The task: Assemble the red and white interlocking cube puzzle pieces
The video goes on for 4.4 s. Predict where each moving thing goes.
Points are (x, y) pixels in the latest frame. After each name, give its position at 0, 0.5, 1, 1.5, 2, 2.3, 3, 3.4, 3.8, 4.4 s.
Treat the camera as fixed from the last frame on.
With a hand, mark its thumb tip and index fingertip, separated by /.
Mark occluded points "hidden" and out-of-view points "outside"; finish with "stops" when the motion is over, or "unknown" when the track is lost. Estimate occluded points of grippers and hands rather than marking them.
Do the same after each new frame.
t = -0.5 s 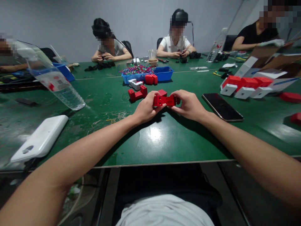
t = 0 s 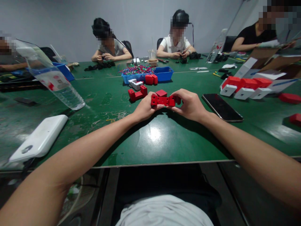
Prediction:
red U-shaped plastic puzzle piece: (163, 100) (163, 100) (163, 99) (164, 98) (164, 98) (163, 100) (170, 108) (171, 108) (170, 107) (164, 98)
left hand: (163, 106)/(157, 100) (165, 106)/(157, 99) (164, 105)/(157, 98) (165, 103)/(158, 96) (164, 104)/(159, 95) (165, 105)/(161, 95) (169, 113)/(168, 103) (168, 114)/(168, 104) (169, 113)/(167, 103) (166, 102)/(161, 98)
right hand: (169, 107)/(171, 101) (170, 106)/(171, 99) (167, 103)/(169, 94) (168, 105)/(170, 97) (168, 106)/(170, 98) (167, 108)/(170, 101) (167, 112)/(168, 105) (167, 112)/(168, 105) (167, 112)/(167, 105) (166, 110)/(164, 103)

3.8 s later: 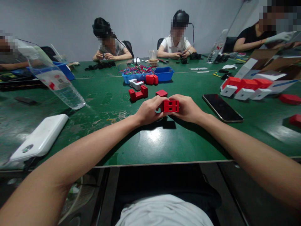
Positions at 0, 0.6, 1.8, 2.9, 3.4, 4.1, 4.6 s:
red U-shaped plastic puzzle piece: (171, 107) (165, 98) (165, 101) (165, 101) (165, 101) (165, 103) (165, 105)
left hand: (170, 113)/(168, 103) (167, 102)/(161, 98) (165, 108)/(161, 95) (163, 108)/(160, 98) (162, 109)/(159, 99) (162, 111)/(162, 99) (163, 111)/(163, 100)
right hand: (168, 112)/(168, 105) (166, 110)/(165, 103) (168, 110)/(169, 96) (167, 108)/(170, 93) (166, 111)/(169, 96) (166, 112)/(163, 96) (164, 115)/(163, 99)

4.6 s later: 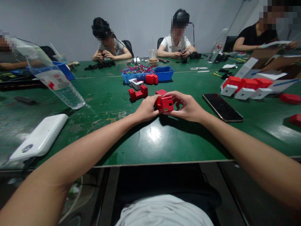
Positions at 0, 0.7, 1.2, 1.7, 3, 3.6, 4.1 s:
red U-shaped plastic puzzle piece: (165, 105) (165, 105) (166, 104) (167, 102) (165, 98) (164, 100) (163, 99)
left hand: (163, 111)/(163, 99) (164, 111)/(163, 98) (164, 112)/(163, 95) (163, 102)/(164, 92) (159, 91)/(161, 98) (159, 93)/(160, 99) (160, 93)/(160, 101)
right hand: (164, 114)/(163, 99) (164, 116)/(163, 98) (166, 112)/(164, 98) (165, 111)/(165, 97) (169, 108)/(169, 98) (169, 105)/(170, 96) (166, 106)/(170, 95)

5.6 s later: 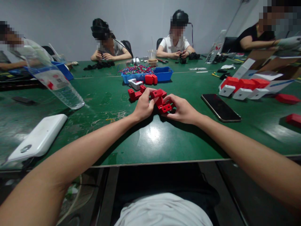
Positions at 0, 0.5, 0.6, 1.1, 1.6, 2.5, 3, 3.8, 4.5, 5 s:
red U-shaped plastic puzzle piece: (160, 102) (161, 102) (162, 103) (163, 104) (164, 103) (165, 103) (165, 102) (167, 97) (166, 97) (170, 98)
left hand: (156, 98)/(157, 94) (159, 98)/(159, 94) (159, 98)/(160, 94) (161, 99)/(162, 93) (163, 102)/(163, 95) (164, 103)/(161, 93) (163, 103)/(163, 88) (164, 105)/(160, 100) (163, 108)/(163, 99) (168, 112)/(166, 104)
right hand: (164, 115)/(164, 104) (164, 102)/(167, 102) (165, 102)/(167, 101) (164, 106)/(165, 108) (165, 105)/(167, 106) (165, 106)/(164, 104) (164, 117)/(160, 99) (171, 96)/(175, 87) (168, 100)/(174, 86) (174, 90)/(175, 87)

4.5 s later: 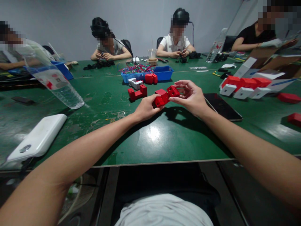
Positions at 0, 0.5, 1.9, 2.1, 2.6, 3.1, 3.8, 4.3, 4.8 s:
left hand: (164, 108)/(163, 99) (169, 112)/(166, 104) (166, 104)/(164, 108) (166, 104)/(164, 107) (167, 103)/(164, 106) (170, 104)/(166, 102) (174, 111)/(163, 111) (167, 106)/(160, 100) (164, 107)/(158, 99)
right hand: (169, 100)/(175, 85) (174, 89)/(175, 86) (169, 93)/(169, 92) (168, 97)/(168, 92) (167, 101)/(168, 93) (169, 103)/(168, 94) (170, 100)/(171, 91) (171, 103)/(169, 94) (170, 107)/(168, 99)

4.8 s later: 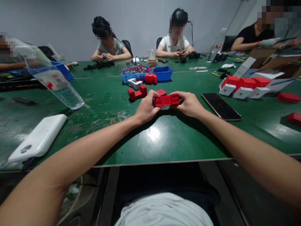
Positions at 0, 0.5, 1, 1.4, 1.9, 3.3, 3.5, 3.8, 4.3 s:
left hand: (164, 107)/(158, 99) (167, 107)/(163, 98) (163, 106)/(162, 98) (157, 104)/(159, 97) (157, 105)/(159, 98) (153, 105)/(159, 87) (157, 107)/(163, 88) (160, 108)/(164, 88) (166, 102)/(160, 91)
right hand: (170, 107)/(168, 99) (169, 109)/(168, 101) (170, 104)/(167, 97) (166, 107)/(165, 96) (163, 111)/(164, 98) (172, 105)/(165, 102) (175, 105)/(167, 99) (177, 105)/(169, 97) (172, 110)/(165, 96)

